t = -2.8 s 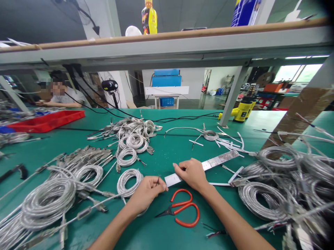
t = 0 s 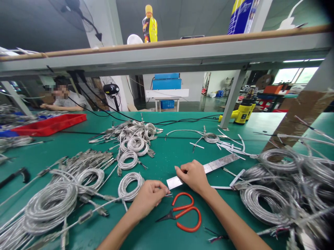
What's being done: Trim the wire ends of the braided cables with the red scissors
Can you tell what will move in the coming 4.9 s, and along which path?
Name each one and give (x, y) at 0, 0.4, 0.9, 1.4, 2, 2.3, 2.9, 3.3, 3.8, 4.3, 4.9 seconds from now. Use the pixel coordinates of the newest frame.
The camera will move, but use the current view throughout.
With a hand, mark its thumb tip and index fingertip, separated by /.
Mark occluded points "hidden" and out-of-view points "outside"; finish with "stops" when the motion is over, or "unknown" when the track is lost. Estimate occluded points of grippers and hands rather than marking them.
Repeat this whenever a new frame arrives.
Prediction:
red-handled scissors: (182, 212) (182, 212) (182, 212) (182, 212) (182, 212) (182, 212) (182, 212) (182, 212) (178, 212) (168, 182) (168, 187)
left hand: (170, 188)/(170, 195) (169, 189)/(170, 196) (162, 179)/(165, 184) (165, 185)/(166, 193) (159, 172)/(160, 174) (161, 175)/(164, 178) (160, 174)/(165, 175) (161, 174)/(163, 177) (158, 171)/(160, 175) (157, 171)/(159, 174) (156, 170)/(156, 175)
right hand: (177, 166)/(186, 178) (177, 166)/(186, 178) (177, 168)/(178, 173) (163, 176)/(162, 182) (151, 192)/(153, 197) (150, 193)/(153, 200) (150, 199)/(159, 202) (148, 201)/(159, 203) (188, 219)/(180, 209) (172, 183)/(170, 181) (159, 183)/(166, 188)

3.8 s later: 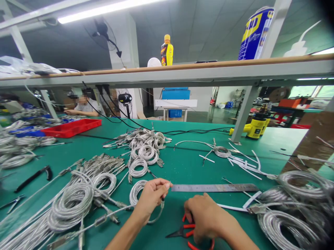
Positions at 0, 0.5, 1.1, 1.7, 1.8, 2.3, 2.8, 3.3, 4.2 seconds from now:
red-handled scissors: (189, 229) (179, 195) (179, 200) (180, 201) (180, 201) (182, 196) (202, 224) stops
left hand: (171, 182)/(172, 186) (170, 182)/(171, 186) (169, 181)/(168, 186) (170, 183)/(169, 188) (170, 183)/(169, 188) (167, 181)/(170, 186) (168, 180)/(168, 188) (175, 188)/(174, 196) (176, 195)/(176, 203)
right hand: (201, 238)/(192, 225) (183, 196)/(181, 194) (170, 194)/(177, 201) (171, 195)/(182, 202) (171, 195)/(183, 203) (176, 194)/(186, 201) (194, 189)/(194, 186) (193, 190)/(196, 185) (192, 175)/(198, 190)

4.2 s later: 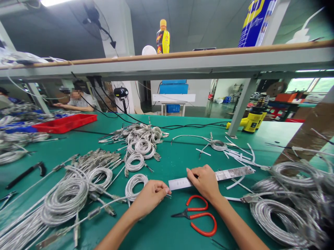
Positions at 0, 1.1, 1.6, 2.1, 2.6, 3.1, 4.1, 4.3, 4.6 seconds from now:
red-handled scissors: (196, 214) (196, 214) (196, 214) (189, 210) (175, 190) (177, 195) stops
steel ruler: (215, 176) (215, 177) (214, 181) (211, 182) stops
left hand: (172, 187)/(172, 195) (171, 191)/(172, 198) (164, 178)/(166, 184) (165, 176)/(166, 182) stops
right hand: (188, 168)/(193, 182) (188, 170)/(195, 184) (192, 182)/(189, 183) (201, 207)/(192, 207) (169, 185)/(175, 189) (170, 189)/(179, 196) stops

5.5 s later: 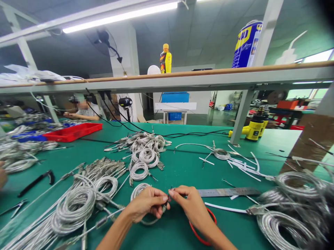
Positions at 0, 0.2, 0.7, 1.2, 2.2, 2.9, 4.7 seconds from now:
coiled silver braided cable: (141, 197) (141, 197) (142, 197) (141, 197) (134, 189) hidden (120, 177)
left hand: (169, 197)/(170, 204) (172, 201)/(172, 210) (171, 188)/(171, 193) (171, 184)/(173, 186) (93, 132)/(95, 131) (139, 159)/(135, 151) (163, 235)/(168, 236)
right hand: (172, 191)/(170, 204) (169, 189)/(167, 201) (164, 198)/(162, 197) (162, 204)/(164, 206) (161, 205)/(159, 196) (155, 215)/(154, 205) (168, 203)/(166, 189)

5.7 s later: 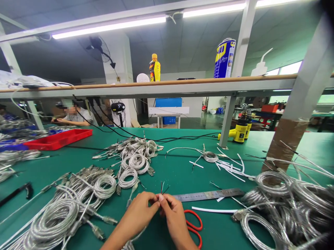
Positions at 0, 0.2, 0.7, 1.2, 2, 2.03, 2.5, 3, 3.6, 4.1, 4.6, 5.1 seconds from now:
coiled silver braided cable: (127, 244) (113, 244) (112, 245) (112, 245) (136, 242) (137, 242) (136, 243) (136, 245) stops
left hand: (159, 204)/(159, 210) (163, 199)/(163, 199) (158, 195)/(165, 200) (161, 197)/(165, 200) (161, 186)/(163, 189) (162, 186)/(164, 189) (157, 185)/(160, 187) (154, 184)/(157, 183) (157, 185)/(158, 186) (162, 188)/(163, 192) (160, 188)/(161, 194) (157, 185)/(158, 188)
right hand: (160, 195)/(154, 198) (160, 193)/(156, 195) (160, 189)/(156, 192) (160, 188)/(159, 194) (157, 194)/(156, 202) (158, 194)/(157, 203) (155, 198)/(154, 207) (151, 202)/(151, 211) (156, 195)/(155, 194) (161, 185)/(160, 189) (162, 184)/(161, 189) (156, 192)/(156, 198)

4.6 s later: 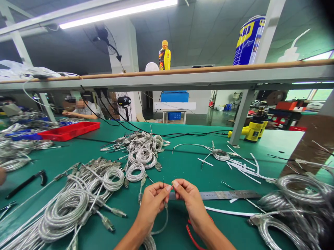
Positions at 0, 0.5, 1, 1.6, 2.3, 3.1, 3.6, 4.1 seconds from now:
red-handled scissors: (194, 233) (194, 233) (194, 233) (194, 223) (179, 195) (181, 202) stops
left hand: (172, 185)/(171, 192) (168, 182)/(168, 185) (168, 182)/(169, 185) (168, 182)/(168, 186) stops
right hand: (174, 182)/(172, 186) (167, 189)/(166, 195) (160, 200)/(159, 204) (208, 225)/(198, 218) (175, 194)/(179, 198) (173, 197)/(182, 206) stops

